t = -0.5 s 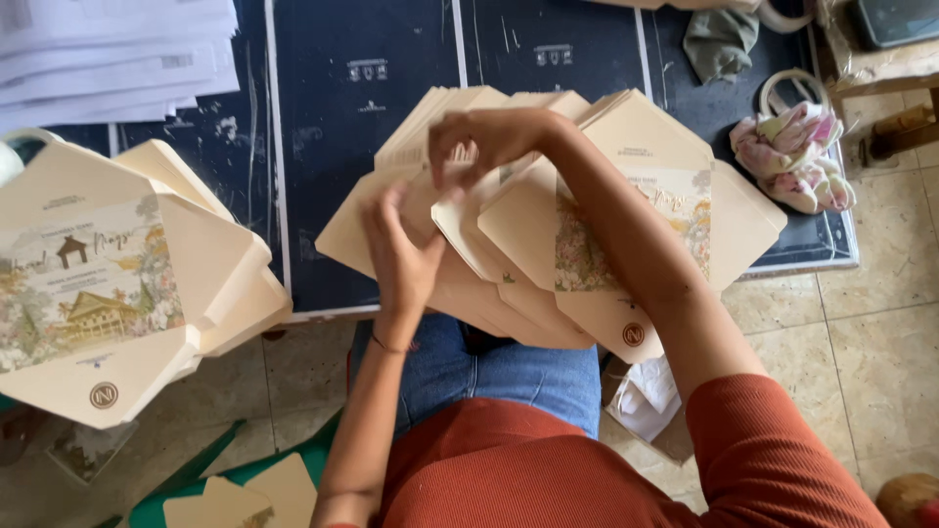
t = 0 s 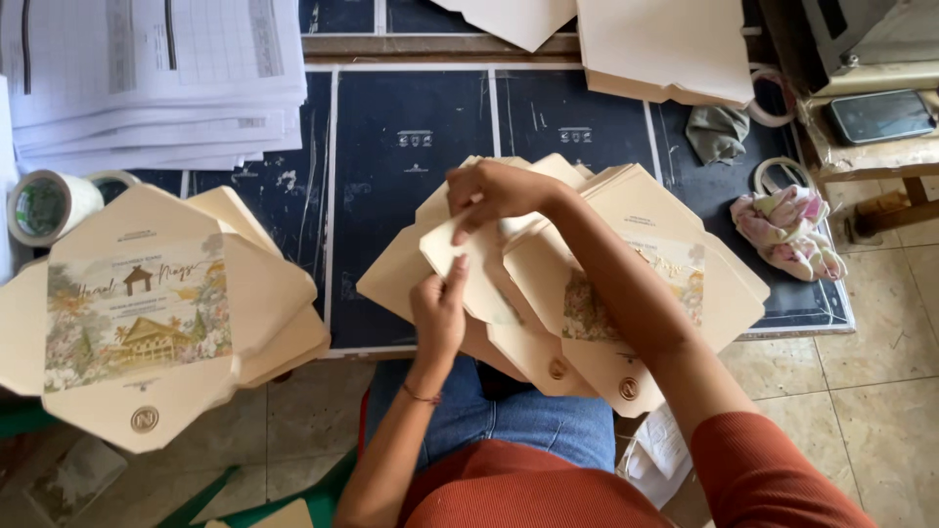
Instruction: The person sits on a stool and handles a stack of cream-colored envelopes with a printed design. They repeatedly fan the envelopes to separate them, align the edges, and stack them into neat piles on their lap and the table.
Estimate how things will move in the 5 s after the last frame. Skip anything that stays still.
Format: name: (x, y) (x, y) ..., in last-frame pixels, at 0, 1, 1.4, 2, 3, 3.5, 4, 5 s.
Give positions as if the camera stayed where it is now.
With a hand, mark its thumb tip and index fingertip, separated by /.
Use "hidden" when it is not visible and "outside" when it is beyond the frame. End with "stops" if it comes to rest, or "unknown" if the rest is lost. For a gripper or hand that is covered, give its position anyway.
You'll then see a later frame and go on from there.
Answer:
left hand: (467, 268)/(463, 317) (453, 256)/(450, 249) (452, 266)/(449, 232) (456, 263)/(460, 230) (456, 282)/(448, 301) (471, 285)/(467, 282) (453, 287)/(458, 273) (478, 255)/(468, 261)
right hand: (461, 255)/(460, 238) (456, 190)/(441, 220) (470, 175)/(464, 213) (477, 169)/(469, 215) (467, 210)/(462, 198) (443, 266)/(470, 261) (436, 224)/(453, 227) (497, 180)/(462, 186)

